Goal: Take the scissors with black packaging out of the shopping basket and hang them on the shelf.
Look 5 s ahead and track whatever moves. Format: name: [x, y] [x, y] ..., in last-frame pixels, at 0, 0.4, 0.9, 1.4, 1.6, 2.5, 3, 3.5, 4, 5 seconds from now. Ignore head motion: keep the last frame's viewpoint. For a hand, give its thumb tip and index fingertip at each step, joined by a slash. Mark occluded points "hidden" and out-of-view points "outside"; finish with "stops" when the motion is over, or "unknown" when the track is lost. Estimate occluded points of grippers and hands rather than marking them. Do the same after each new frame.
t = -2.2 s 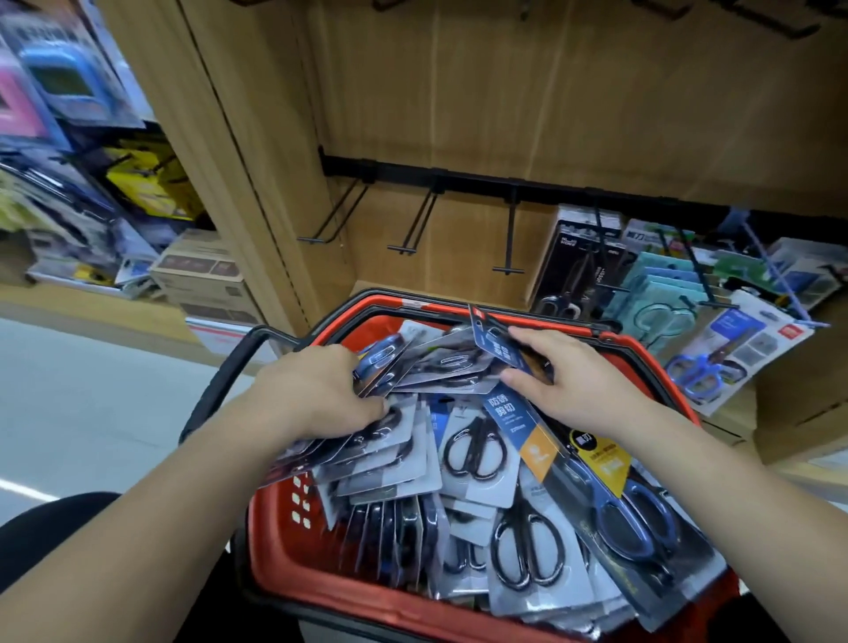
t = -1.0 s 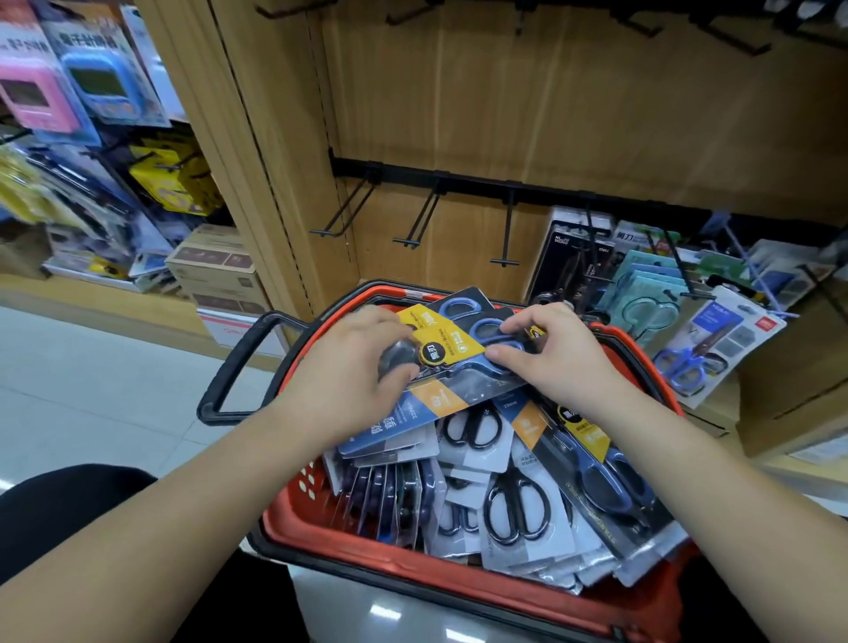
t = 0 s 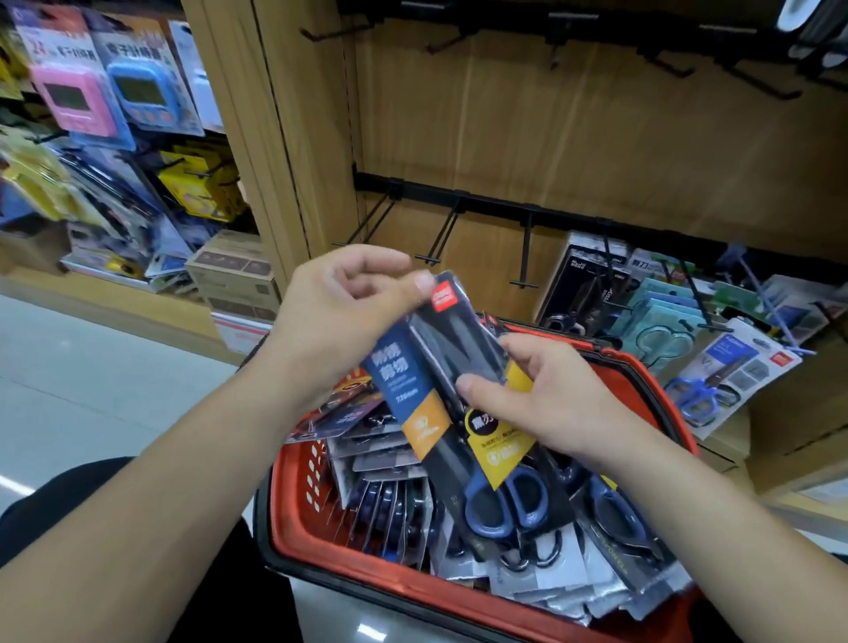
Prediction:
black-packaged large blue scissors: [457, 408] [553, 352] [565, 336] [825, 306] outside outside outside outside outside outside
black-packaged large blue scissors: [519, 418] [576, 357] [584, 343] [793, 329] outside outside outside hidden hidden hidden
left hand: [429, 288]/[407, 269] [540, 392]/[487, 337] [525, 360]/[495, 275] [682, 340]/[675, 239] outside/[767, 211] outside outside outside outside [497, 387]/[503, 363]
right hand: [462, 379]/[461, 365] [536, 322]/[535, 319] [610, 299]/[643, 253] [787, 269]/outside outside outside outside outside outside [587, 375]/[593, 371]

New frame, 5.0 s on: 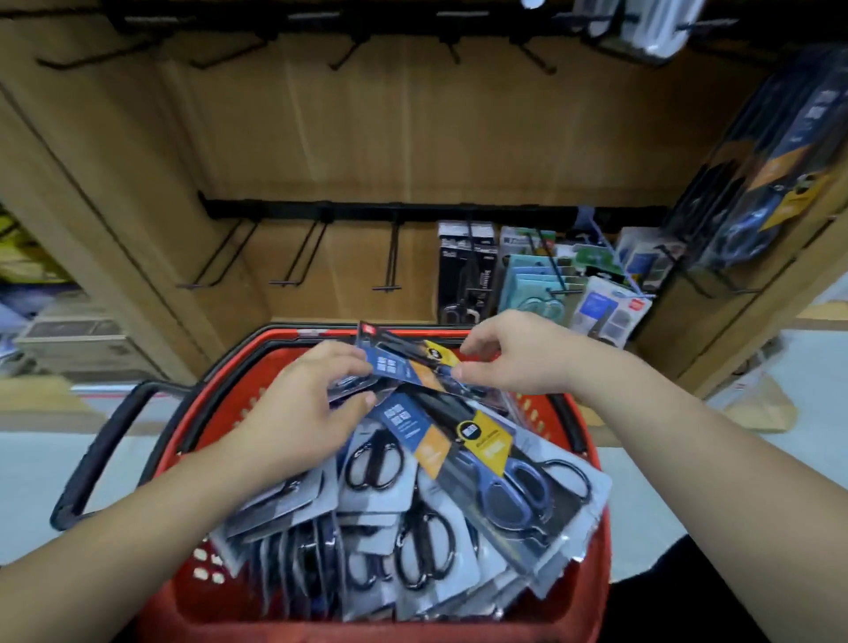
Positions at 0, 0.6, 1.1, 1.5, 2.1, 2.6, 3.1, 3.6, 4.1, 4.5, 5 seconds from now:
black-packaged small blue scissors: [421, 363] [424, 363] [425, 373] [420, 375] [413, 371] [418, 375] [430, 405] [435, 371] [436, 382] [449, 341] [462, 333]
white-packaged black scissors: hidden [353, 383] [342, 394] [340, 392] [350, 409] [340, 415] [332, 414] [343, 407] [344, 393] [328, 324] [330, 321]
left hand: [366, 403]/[370, 376] [362, 401]/[342, 370] [346, 419]/[343, 438] [340, 393]/[314, 405] [343, 424]/[302, 375] [294, 423]/[258, 435] [280, 436]/[264, 446] [340, 407]/[312, 383] [346, 405]/[310, 349] [314, 351]/[323, 326] [309, 344]/[320, 318]
right hand: [450, 368]/[461, 362] [396, 387]/[397, 348] [394, 408]/[394, 363] [384, 421]/[384, 358] [368, 413]/[377, 348] [356, 396]/[392, 356] [397, 398]/[396, 361] [426, 364]/[423, 338] [416, 361]/[416, 343] [448, 333]/[443, 305] [460, 323]/[450, 291]

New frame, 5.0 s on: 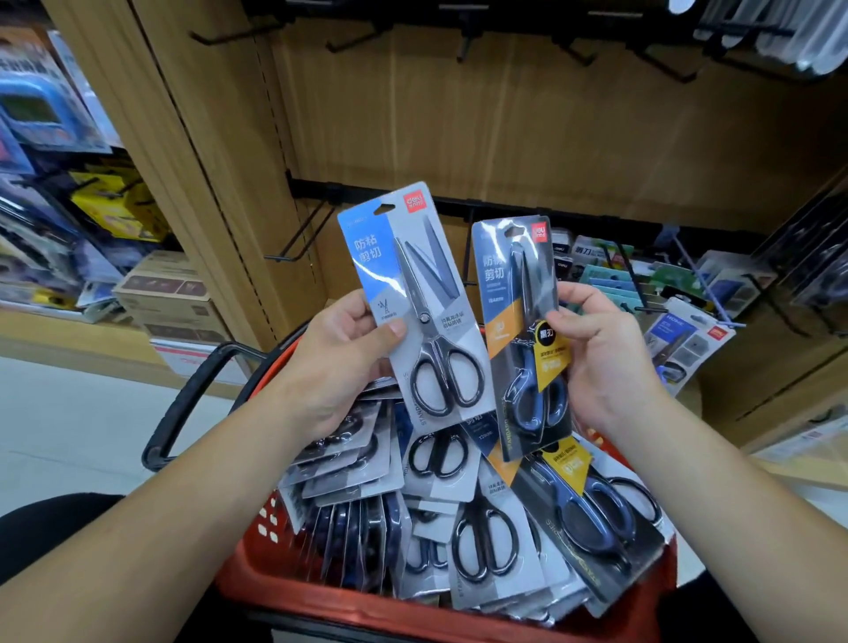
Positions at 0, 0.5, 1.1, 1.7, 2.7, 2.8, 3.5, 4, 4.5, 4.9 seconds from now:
black-packaged small blue scissors: [523, 338] [646, 303] outside outside outside stops
black-packaged large blue scissors: [576, 501] [576, 501] [576, 501] [576, 501] [576, 501] [576, 501] [571, 448] [528, 397] [454, 394] [458, 371]
black-packaged large blue scissors: hidden hidden hidden hidden hidden hidden [329, 422] [362, 401] [332, 429] [327, 415]
white-packaged black scissors: [417, 308] [514, 293] [797, 261] [839, 235] [836, 176] stops
left hand: [398, 327]/[408, 304] [508, 300]/[524, 280] [795, 244]/[816, 218] [843, 221]/outside [687, 304]/[704, 285] [615, 353]/[633, 343] [474, 437]/[468, 416] [390, 421]/[340, 444] [356, 448]/[304, 409] [342, 433]/[299, 405]
right hand: [545, 327]/[537, 293] [734, 274]/[787, 208] outside outside [730, 254]/[717, 249] [652, 312]/[645, 304] [554, 450]/[579, 411] [512, 395]/[547, 363] [444, 393]/[476, 353] [456, 377]/[493, 334]

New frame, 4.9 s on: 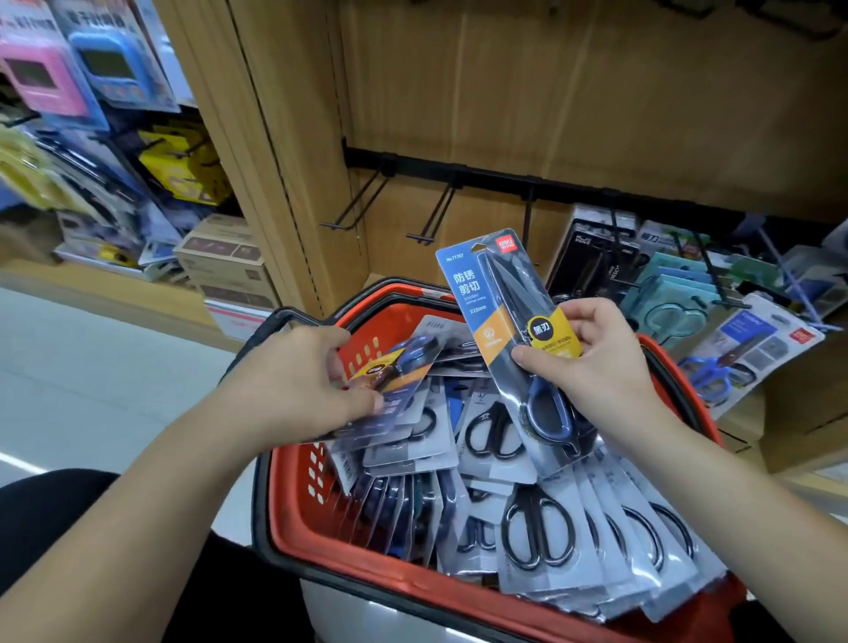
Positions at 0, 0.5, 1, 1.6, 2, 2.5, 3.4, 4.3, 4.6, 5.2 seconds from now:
black-packaged large blue scissors: [521, 351] [512, 362] [545, 314] [589, 259] [649, 281] outside outside outside outside hidden
black-packaged large blue scissors: [384, 384] [402, 395] [502, 307] [493, 299] [574, 330] outside outside outside outside outside
left hand: [397, 404]/[352, 373] [417, 426]/[416, 389] [521, 317]/[515, 302] [484, 334]/[484, 278] [522, 302]/[530, 240] [828, 247]/outside outside outside outside outside
right hand: [514, 358]/[557, 317] [497, 361]/[539, 309] [533, 307]/[534, 293] [601, 250]/[587, 236] [685, 239]/[716, 197] outside outside outside outside outside

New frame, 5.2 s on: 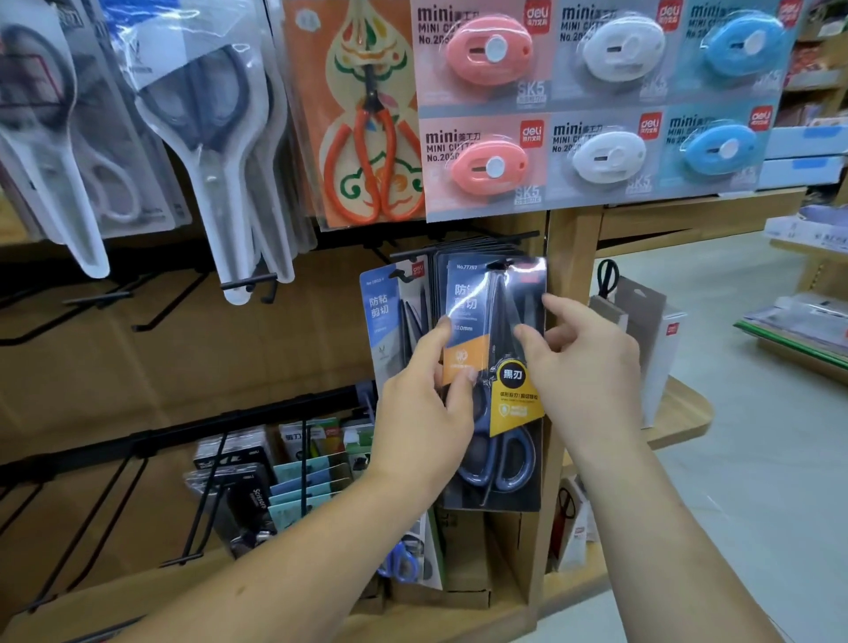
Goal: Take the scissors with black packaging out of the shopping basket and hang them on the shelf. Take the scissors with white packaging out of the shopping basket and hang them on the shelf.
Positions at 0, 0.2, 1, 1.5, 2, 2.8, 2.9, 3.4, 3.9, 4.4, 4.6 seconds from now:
black-packaged large blue scissors: [494, 382] [492, 376] [490, 331] [499, 327] stops
left hand: [472, 364]/[451, 310] [467, 351]/[444, 303] [352, 479]/[353, 413] outside outside outside outside outside outside outside outside
right hand: [528, 319]/[549, 285] [523, 319]/[538, 299] [418, 383]/[442, 345] outside outside outside outside outside outside outside outside

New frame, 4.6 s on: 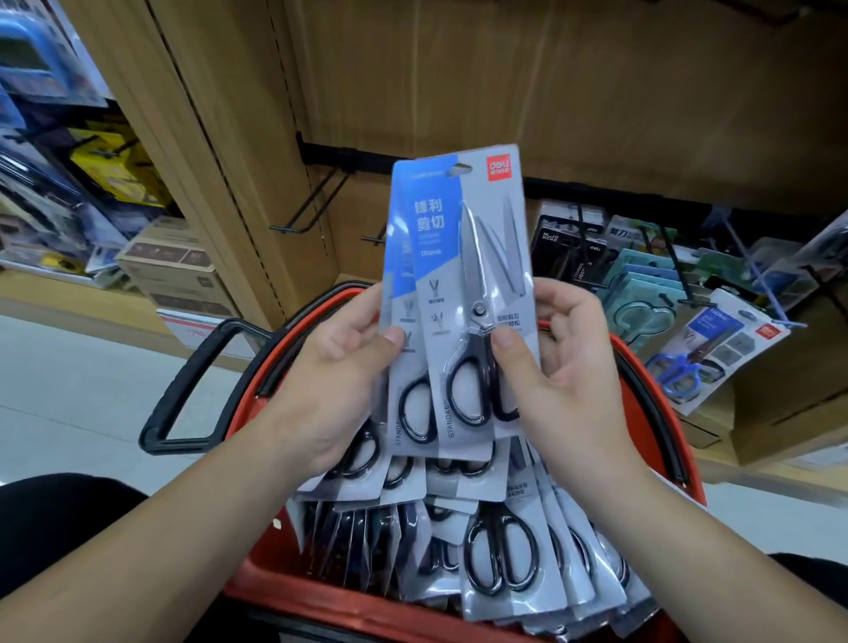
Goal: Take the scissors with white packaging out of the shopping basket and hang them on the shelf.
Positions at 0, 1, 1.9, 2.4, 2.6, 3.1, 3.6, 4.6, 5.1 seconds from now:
white-packaged large silver-blade scissors: [470, 298] [515, 284] outside outside outside outside outside outside outside
white-packaged small silver-blade scissors: [408, 338] [422, 330] [641, 366] [771, 302] [809, 260] [834, 269] [844, 274] outside outside
white-packaged black scissors: [392, 252] [412, 182] [723, 132] outside outside outside outside outside outside
left hand: [401, 334]/[424, 287] [383, 312]/[396, 296] [630, 283]/[656, 231] [764, 225]/[804, 173] [805, 182]/[826, 123] [827, 197]/outside [824, 194]/outside [839, 191]/outside outside
right hand: [496, 332]/[523, 293] [552, 311]/[563, 294] [840, 337]/outside outside outside outside outside outside outside

